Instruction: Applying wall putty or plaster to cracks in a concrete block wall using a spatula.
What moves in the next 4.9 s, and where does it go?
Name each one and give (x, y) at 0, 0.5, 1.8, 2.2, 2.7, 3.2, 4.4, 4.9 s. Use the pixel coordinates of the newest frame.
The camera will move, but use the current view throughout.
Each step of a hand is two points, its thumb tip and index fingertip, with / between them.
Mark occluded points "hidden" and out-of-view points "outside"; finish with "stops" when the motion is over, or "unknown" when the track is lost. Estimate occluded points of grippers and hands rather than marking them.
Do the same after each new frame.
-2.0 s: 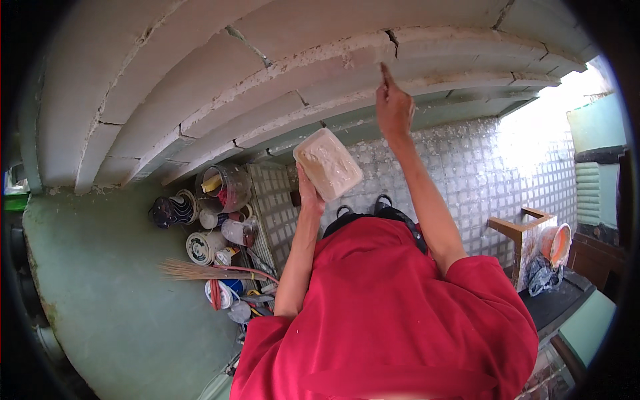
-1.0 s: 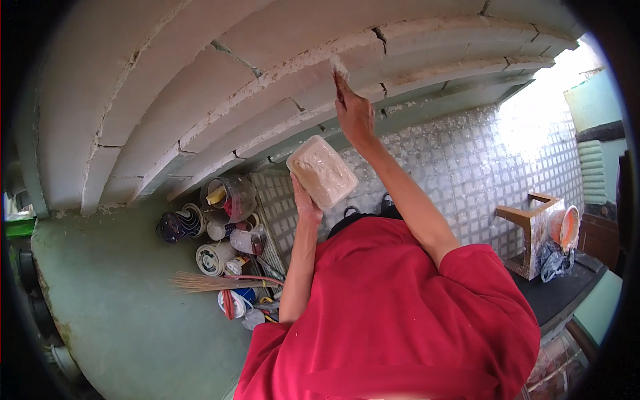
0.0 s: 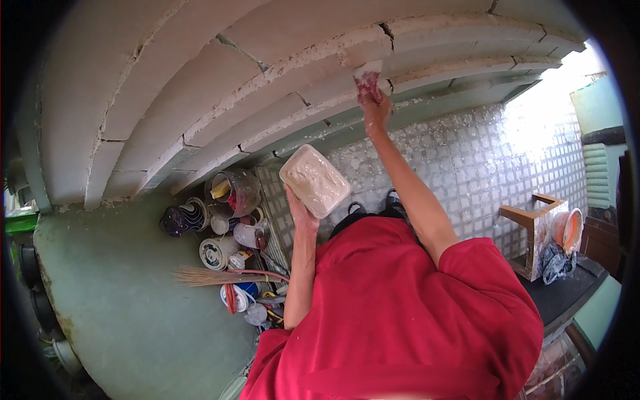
white rectangular plastic putty tub: hidden (311, 185) (346, 162) (342, 146) (382, 133) (422, 112) (404, 103) (404, 107)
red plastic putty spatula: (368, 80) (366, 60) (370, 52) (363, 119) (387, 135) (446, 106) (414, 52) (418, 42)
right hand: (362, 92)/(363, 87) (359, 76)/(366, 56) (366, 69)/(368, 51) (366, 120)/(366, 110) (387, 130)/(387, 121) (450, 105)/(444, 101) (414, 48)/(415, 42) (417, 41)/(417, 35)

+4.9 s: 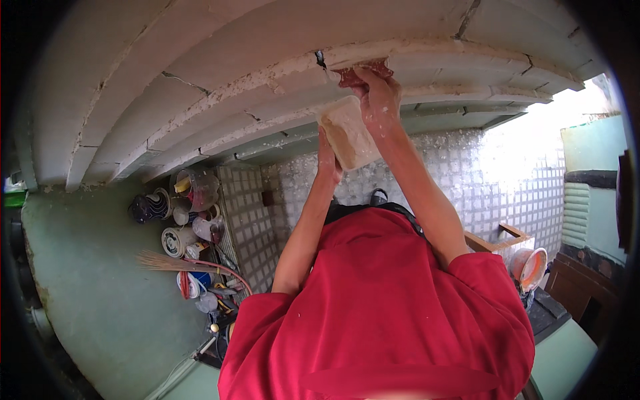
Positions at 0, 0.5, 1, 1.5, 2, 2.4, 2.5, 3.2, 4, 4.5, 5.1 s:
white rectangular plastic putty tub: (350, 133) (345, 141) (343, 143) (341, 146) (337, 152) (325, 158) (323, 158) (302, 168) (296, 176) (292, 177) (286, 181)
red plastic putty spatula: (361, 72) (375, 87) (376, 72) (398, 73) (436, 83) (371, 68) (356, 72) (324, 72) (417, 90) (362, 90) (354, 70)
right hand: (359, 71)/(363, 63) (376, 89)/(380, 81) (376, 73)/(381, 66) (395, 71)/(397, 65) (426, 89)/(425, 81) (366, 85)/(370, 66) (355, 89)/(357, 67) (325, 97)/(326, 74) (410, 98)/(416, 86) (360, 99)/(364, 85) (349, 88)/(353, 70)

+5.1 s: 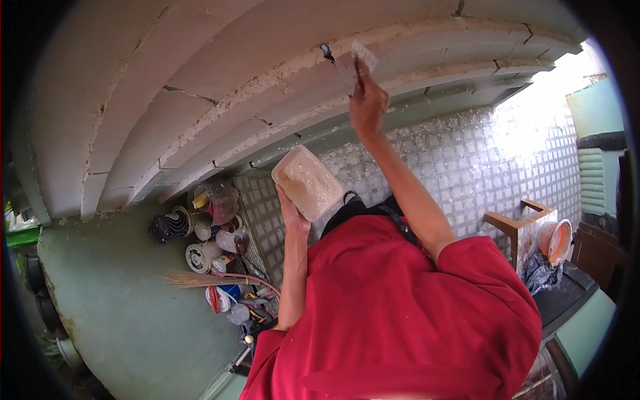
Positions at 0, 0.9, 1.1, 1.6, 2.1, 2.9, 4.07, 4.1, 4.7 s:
white rectangular plastic putty tub: (307, 183) (311, 181) (317, 182) (335, 179) (345, 170) (338, 164) (344, 159) (346, 158) (363, 164)
red plastic putty spatula: (361, 60) (352, 81) (431, 49) (416, 58) (384, 60) (441, 50) (466, 47) (463, 45) (457, 49)
left hand: (276, 186)/(290, 172) (280, 184)/(294, 169) (286, 184)/(300, 169) (302, 183)/(314, 167) (313, 168)/(327, 154) (305, 160)/(322, 147) (312, 153)/(326, 142) (313, 155)/(327, 144) (332, 162)/(340, 151)
right hand: (359, 79)/(360, 60) (364, 93)/(360, 74) (424, 66)/(426, 48) (420, 71)/(419, 53) (391, 79)/(390, 59) (439, 67)/(441, 52) (460, 60)/(463, 45) (456, 60)/(458, 45) (449, 66)/(450, 53)

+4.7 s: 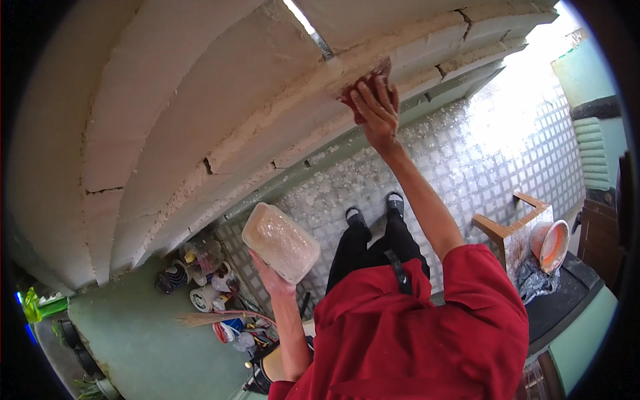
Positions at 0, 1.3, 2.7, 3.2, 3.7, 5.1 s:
red plastic putty spatula: (366, 83) (314, 111) (400, 67) (369, 95) (399, 71) (429, 45)
left hand: (248, 252)/(261, 232) (256, 263)/(266, 241) (245, 260)/(255, 237) (245, 256)/(255, 232) (252, 261)/(261, 237) unknown
right hand: (361, 108)/(354, 94) (326, 143)/(310, 111) (399, 95)/(395, 64) (371, 120)/(364, 99) (391, 90)/(390, 75) (416, 70)/(419, 52)

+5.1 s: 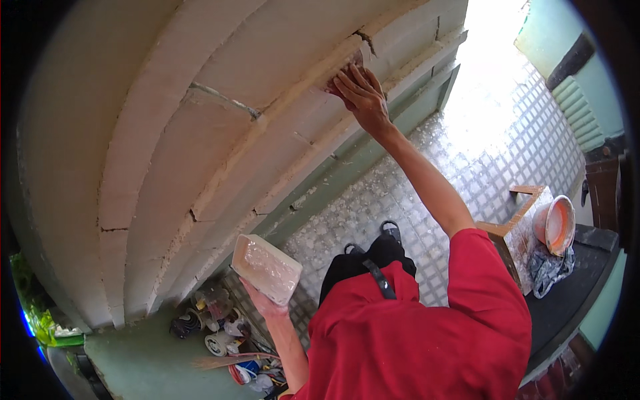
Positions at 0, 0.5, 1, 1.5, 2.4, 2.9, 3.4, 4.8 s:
red plastic putty spatula: (346, 74) (344, 74) (324, 89) (345, 99) (350, 100) (335, 118) (366, 80) (367, 78)
right hand: (344, 100)/(336, 84) (356, 101)/(341, 80) (336, 124)/(322, 99) (348, 119)/(339, 103) (348, 122)/(337, 111) (335, 142)/(322, 129) (367, 99)/(364, 81) (364, 96)/(357, 84)

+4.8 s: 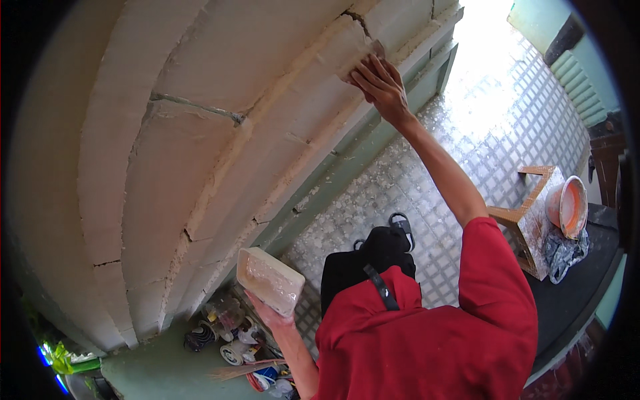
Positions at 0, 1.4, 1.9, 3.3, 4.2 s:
white rectangular plastic putty tub: hidden (270, 270) (270, 268) (312, 244) (385, 193)
red plastic putty spatula: (365, 64) (368, 58) (335, 65) (317, 249) (397, 191)
right hand: (363, 84)/(354, 71) (364, 84)/(357, 63) (361, 95)/(340, 67) (318, 248)/(322, 230) (400, 186)/(390, 175)

